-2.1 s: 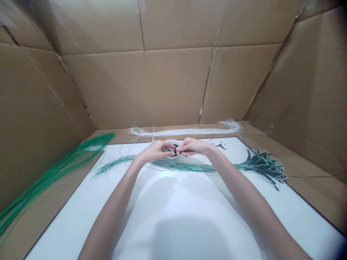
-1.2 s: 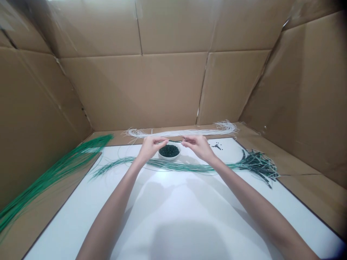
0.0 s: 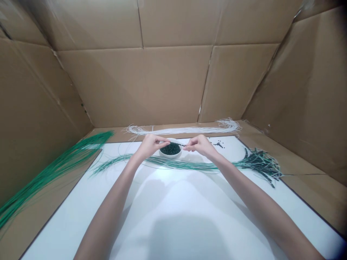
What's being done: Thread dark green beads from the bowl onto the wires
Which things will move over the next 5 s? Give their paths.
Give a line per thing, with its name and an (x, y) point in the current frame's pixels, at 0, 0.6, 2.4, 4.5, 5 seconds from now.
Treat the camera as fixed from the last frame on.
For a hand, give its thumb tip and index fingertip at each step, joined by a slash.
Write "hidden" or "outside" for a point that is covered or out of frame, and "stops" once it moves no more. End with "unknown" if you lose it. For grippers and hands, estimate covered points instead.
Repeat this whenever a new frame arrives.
green wire strung with dark green beads: (175, 143) (174, 141) (178, 159) hidden hidden
left hand: (169, 143)/(170, 143) (167, 139)/(168, 140) (120, 151)/(120, 155) unknown
right hand: (184, 148)/(187, 150) (185, 145)/(181, 144) (286, 155)/(286, 152) unknown

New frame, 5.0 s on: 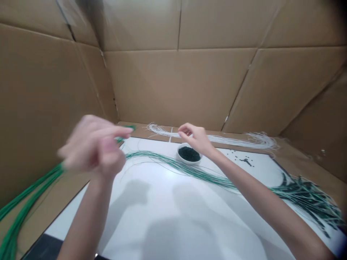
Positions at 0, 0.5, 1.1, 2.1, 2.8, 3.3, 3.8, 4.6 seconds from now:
thin white wire: hidden hidden (175, 134) (192, 112) (173, 138) (170, 142) (188, 141) (191, 137)
thin green wire: hidden hidden hidden (125, 130) (163, 127) (163, 124) (174, 131) (178, 136)

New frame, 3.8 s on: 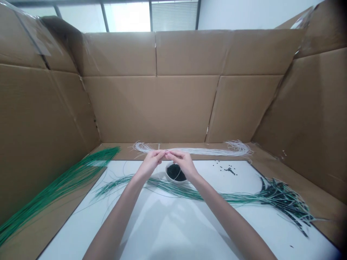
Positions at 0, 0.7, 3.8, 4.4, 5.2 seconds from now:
thin white wire: (175, 163) (177, 159) (100, 151) (91, 170) (98, 169)
thin green wire: (159, 154) (165, 159) (73, 156) (163, 160) (169, 159)
left hand: (166, 151)/(169, 159) (169, 157)/(171, 164) (75, 153)/(74, 155) (135, 148)/(137, 144) (172, 159)/(174, 161)
right hand: (169, 155)/(165, 153) (182, 146)/(180, 147) (228, 137)/(227, 136) (179, 154)/(177, 155) (176, 157)/(176, 158)

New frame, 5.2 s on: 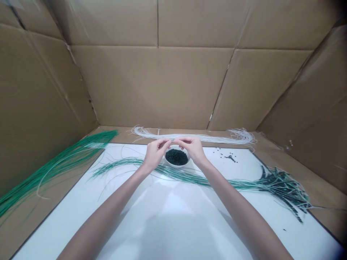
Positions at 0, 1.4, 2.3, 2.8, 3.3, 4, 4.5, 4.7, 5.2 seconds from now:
thin white wire: (87, 148) (94, 144) stops
thin green wire: (167, 142) (170, 154) stops
left hand: (171, 142)/(173, 145) (171, 155)/(171, 156) (172, 155)/(173, 157) (172, 156)/(173, 157) (171, 156)/(173, 155) stops
right hand: (175, 140)/(174, 142) (176, 156)/(175, 154) (177, 156)/(175, 154) (177, 157)/(173, 155) (177, 155)/(176, 154) stops

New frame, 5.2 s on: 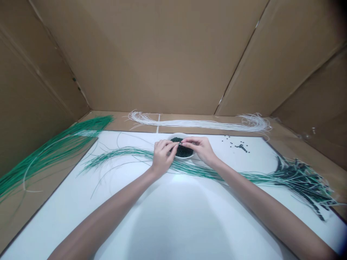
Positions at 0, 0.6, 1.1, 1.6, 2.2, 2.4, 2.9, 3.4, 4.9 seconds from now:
right hand: (183, 145)/(182, 144) (183, 145)/(182, 144) (183, 145)/(180, 145) (183, 146)/(182, 147) (183, 152)/(180, 151) (181, 148)/(179, 150) (184, 143)/(182, 143) (184, 144)/(182, 143) (183, 146)/(182, 145)

